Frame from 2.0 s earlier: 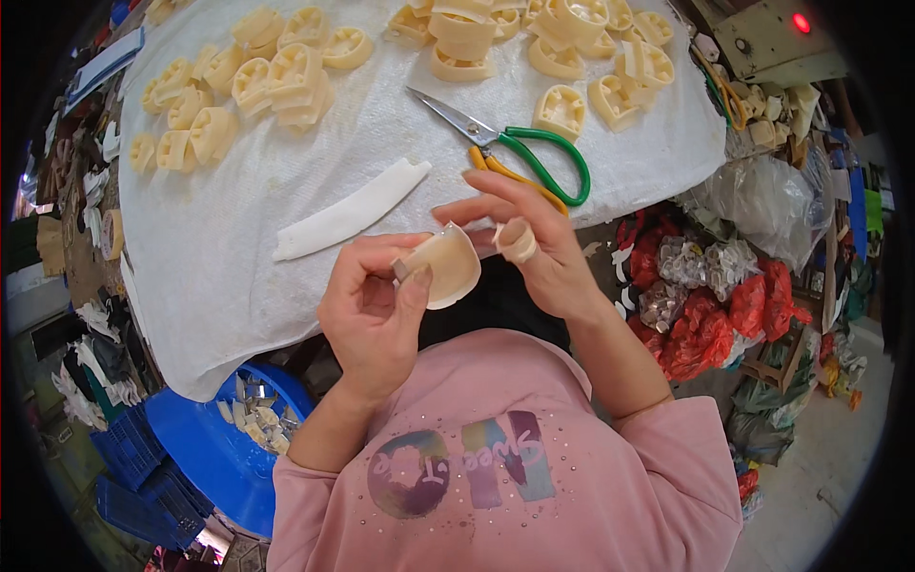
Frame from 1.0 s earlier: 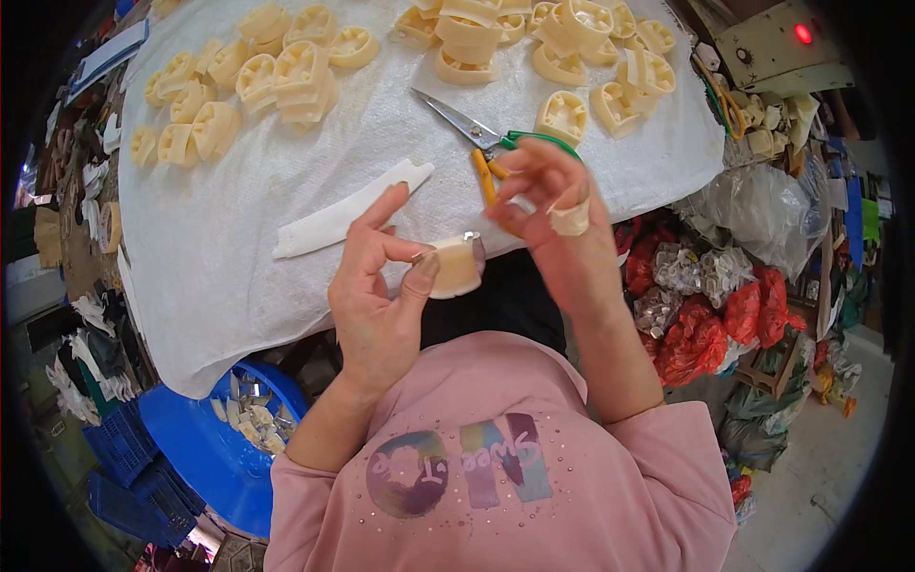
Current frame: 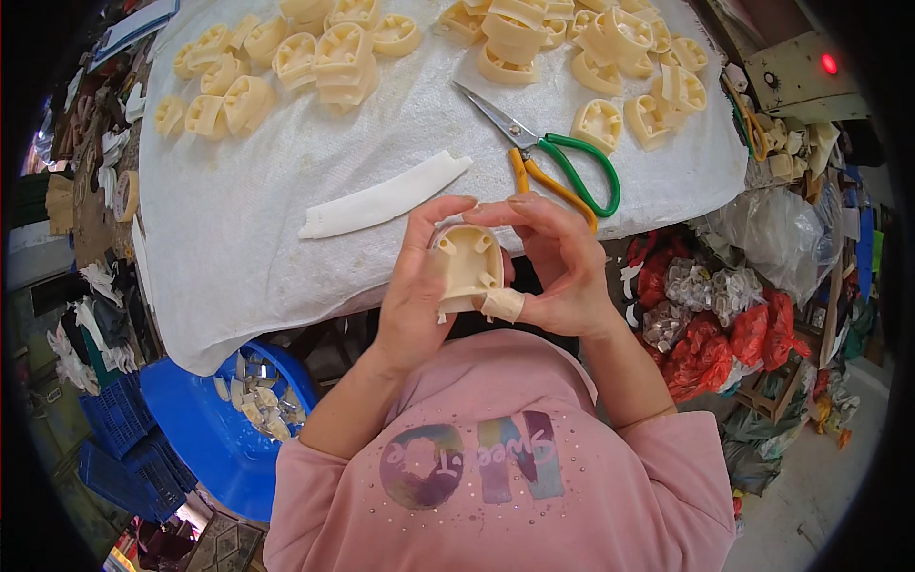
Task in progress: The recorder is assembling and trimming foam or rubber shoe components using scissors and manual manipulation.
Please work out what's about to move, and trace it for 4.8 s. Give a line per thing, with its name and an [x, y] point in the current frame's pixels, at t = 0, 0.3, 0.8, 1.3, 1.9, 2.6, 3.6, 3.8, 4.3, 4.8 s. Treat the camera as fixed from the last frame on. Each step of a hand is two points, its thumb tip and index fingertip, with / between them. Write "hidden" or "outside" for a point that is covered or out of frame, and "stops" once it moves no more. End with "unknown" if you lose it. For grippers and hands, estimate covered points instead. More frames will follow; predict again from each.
cream shoe heel with silver wrap: [467, 267] [461, 269] [498, 292] [464, 260] [458, 256] [457, 247] [492, 273] [494, 271] [483, 245] [477, 235]
left hand: [441, 244]/[461, 198] [446, 243]/[451, 197] [450, 243]/[482, 193] [427, 226]/[453, 190] [437, 226]/[449, 196] [413, 241]/[432, 175] [496, 290]/[482, 223] [504, 287]/[482, 227] [505, 257]/[461, 206] [492, 257]/[471, 193]
right hand: [481, 305]/[502, 204] [474, 299]/[481, 223] [489, 246]/[475, 251] [477, 257]/[455, 200] [486, 250]/[468, 207] [511, 233]/[504, 163] [513, 222]/[495, 230] [512, 225]/[484, 222] [531, 212]/[487, 192] [489, 228]/[489, 177]

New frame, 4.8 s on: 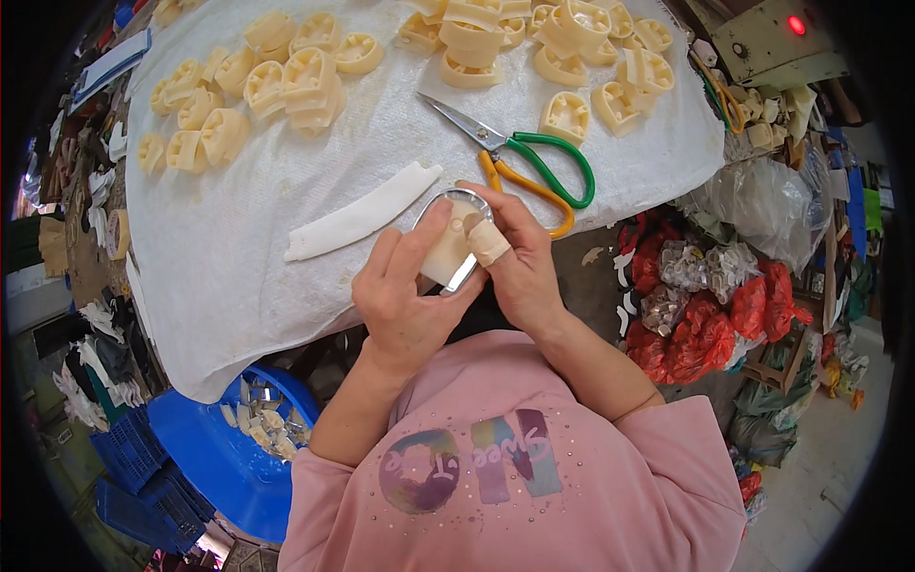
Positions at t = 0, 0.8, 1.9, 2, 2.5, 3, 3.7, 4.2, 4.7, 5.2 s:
cream shoe heel with silver wrap: [452, 240] [387, 254] [417, 253] [418, 253] [414, 243] [413, 251] [424, 258] [422, 241] [495, 204] [490, 208]
scissors with green and yellow handles: [503, 149] [502, 146] [528, 303] [528, 303] [537, 312] [568, 291] [574, 284] [602, 220] [654, 193] [688, 202]
left hand: [471, 260]/[440, 200] [381, 291]/[379, 202] [443, 286]/[414, 213] [443, 286]/[414, 213] [443, 277]/[396, 204] [441, 286]/[406, 205] [449, 295]/[415, 215] [447, 279]/[410, 201] [483, 241]/[492, 174] [470, 241]/[485, 175]
right hand: [462, 232]/[459, 182] [540, 195]/[541, 153] [537, 344]/[515, 291] [536, 344]/[514, 292] [544, 361]/[523, 310] [581, 312]/[575, 268] [600, 294]/[588, 261] [599, 263]/[610, 183] [654, 251]/[631, 149] [660, 236]/[676, 164]

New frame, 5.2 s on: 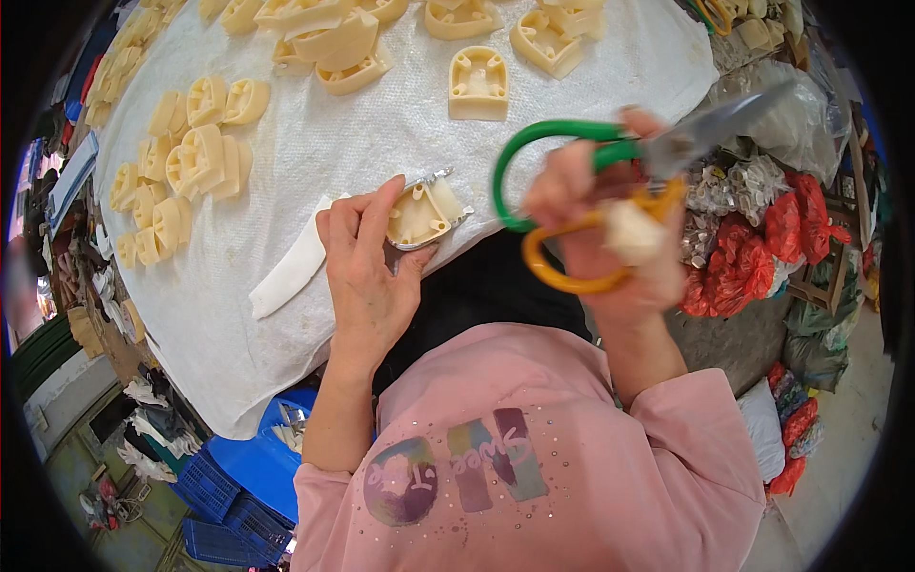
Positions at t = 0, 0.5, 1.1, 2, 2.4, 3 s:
cream shoe heel with silver wrap: [423, 213] [418, 211] [414, 214] [415, 242] [260, 431] hidden
scissors with green and yellow handles: [646, 166] [566, 169] [535, 105] [542, 100] [375, 161] [361, 167]
left hand: [415, 252]/[401, 183] [410, 246]/[399, 182] [412, 248]/[397, 183] [413, 267]/[385, 225] [273, 421]/[250, 434] [256, 405]/[231, 414]
right hand: [614, 221]/[623, 105] [532, 224]/[526, 136] [514, 153]/[500, 60] [506, 162]/[501, 70] [430, 211]/[400, 144] [324, 274]/[306, 261]

